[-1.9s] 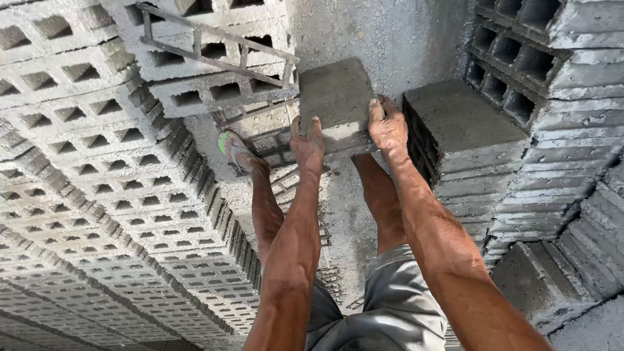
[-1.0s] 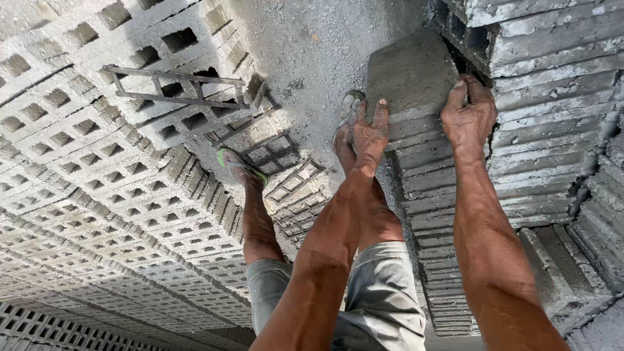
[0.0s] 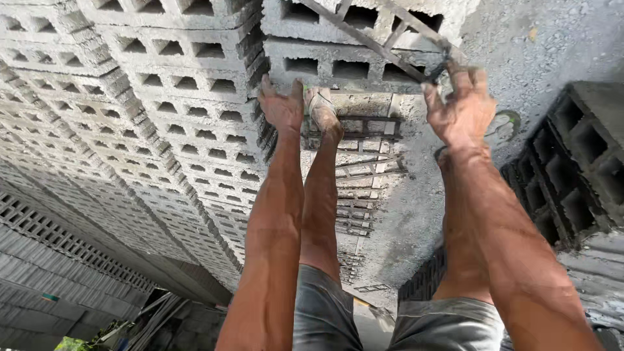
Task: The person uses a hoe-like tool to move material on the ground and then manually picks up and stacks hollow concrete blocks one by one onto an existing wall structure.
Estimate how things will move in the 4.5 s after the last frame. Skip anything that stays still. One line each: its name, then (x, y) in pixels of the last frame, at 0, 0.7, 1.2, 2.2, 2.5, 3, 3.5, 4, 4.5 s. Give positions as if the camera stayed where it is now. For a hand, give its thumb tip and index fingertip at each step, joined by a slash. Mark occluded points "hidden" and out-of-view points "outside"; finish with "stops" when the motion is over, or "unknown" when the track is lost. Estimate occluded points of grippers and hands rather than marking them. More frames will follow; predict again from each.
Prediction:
gray hollow concrete block: (351, 68) (397, 77) (497, 100) (600, 137) outside (604, 130) stops
left hand: (301, 81)/(267, 78) (371, 114)/(334, 99) (488, 185)/(457, 153) (616, 168)/(588, 153) outside outside outside outside (533, 223)/(523, 198)
right hand: (427, 92)/(447, 71) (441, 88)/(446, 83) (583, 123)/(585, 116) outside outside outside outside outside outside

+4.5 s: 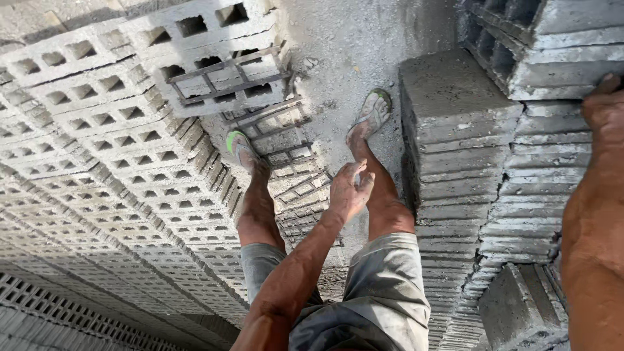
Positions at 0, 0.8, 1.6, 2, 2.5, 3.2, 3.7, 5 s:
gray hollow concrete block: (226, 96) (226, 96) (254, 89) (250, 98) (251, 98) (308, 91) (349, 99) (466, 66)
ladder-shaped metal frame: (229, 78) (217, 79) (158, 102) (181, 80) (211, 52) stops
left hand: (373, 174)/(365, 159) (181, 114)/(170, 101) (209, 99)/(211, 104) (216, 113)/(211, 119) (251, 132)/(226, 132) (256, 113)/(272, 117) (315, 119)/(309, 117) (439, 73)/(411, 81)
right hand: (588, 107)/(602, 98) (275, 86)/(264, 72) (217, 96)/(209, 92) (218, 64)/(224, 61) (232, 111)/(247, 96) (324, 90)/(344, 83) (370, 107)/(383, 95) (596, 107)/outside

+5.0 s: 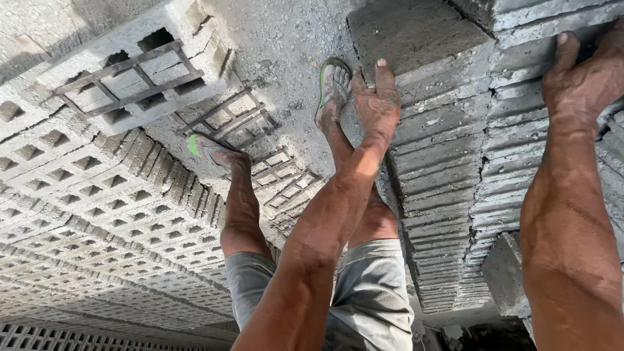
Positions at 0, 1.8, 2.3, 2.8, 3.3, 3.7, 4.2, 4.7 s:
gray hollow concrete block: (414, 39) (422, 78) stops
gray hollow concrete block: (151, 99) hidden (199, 124) (254, 107) (261, 99) (291, 86) (418, 40) (395, 39)
right hand: (564, 57)/(608, 33) (157, 119)/(161, 117) (247, 203)/(252, 188) (213, 131)/(233, 112) (245, 93)/(260, 80) (300, 86)/(312, 75) (473, 43)/(466, 47) (433, 105)/(447, 93)

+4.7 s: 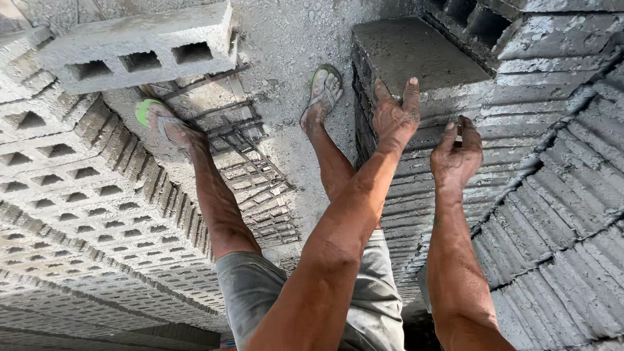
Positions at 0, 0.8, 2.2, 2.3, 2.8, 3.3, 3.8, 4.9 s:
gray hollow concrete block: (419, 60) (451, 86) (451, 86) (451, 86) (451, 86) (451, 86) hidden hidden
light gray hollow concrete block: (139, 51) (160, 58) (304, 62) (325, 61) (451, 45) (425, 29) (442, 46) (442, 46)
light gray hollow concrete block: (19, 68) (19, 68) (19, 68) (19, 68) (19, 68) (19, 68) (19, 68) (79, 110)
left hand: (414, 83)/(377, 83) (139, 72)/(125, 76) (280, 74)/(259, 67) (301, 77)/(279, 73) (436, 57)/(398, 52) (435, 49)/(385, 48) (254, 144)/(255, 144) (35, 130)/(24, 137)
right hand: (457, 127)/(468, 120) (301, 163)/(305, 161) (343, 70)/(356, 58) (366, 69)/(379, 55) (513, 60)/(512, 54) (502, 105)/(493, 100) (355, 143)/(357, 140) (285, 180)/(291, 183)

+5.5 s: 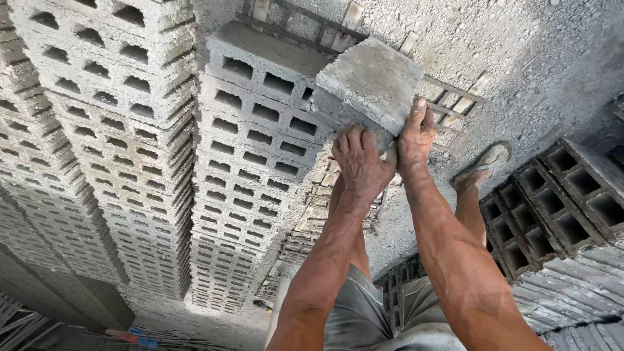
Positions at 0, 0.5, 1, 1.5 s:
light gray hollow concrete block: (369, 88) (466, 93) outside outside
left hand: (391, 146)/(370, 130) (352, 63)/(328, 69) (400, 102)/(373, 91) (549, 139)/(515, 128)
right hand: (419, 101)/(414, 101) (410, 103)/(428, 98) (476, 129)/(487, 114) outside

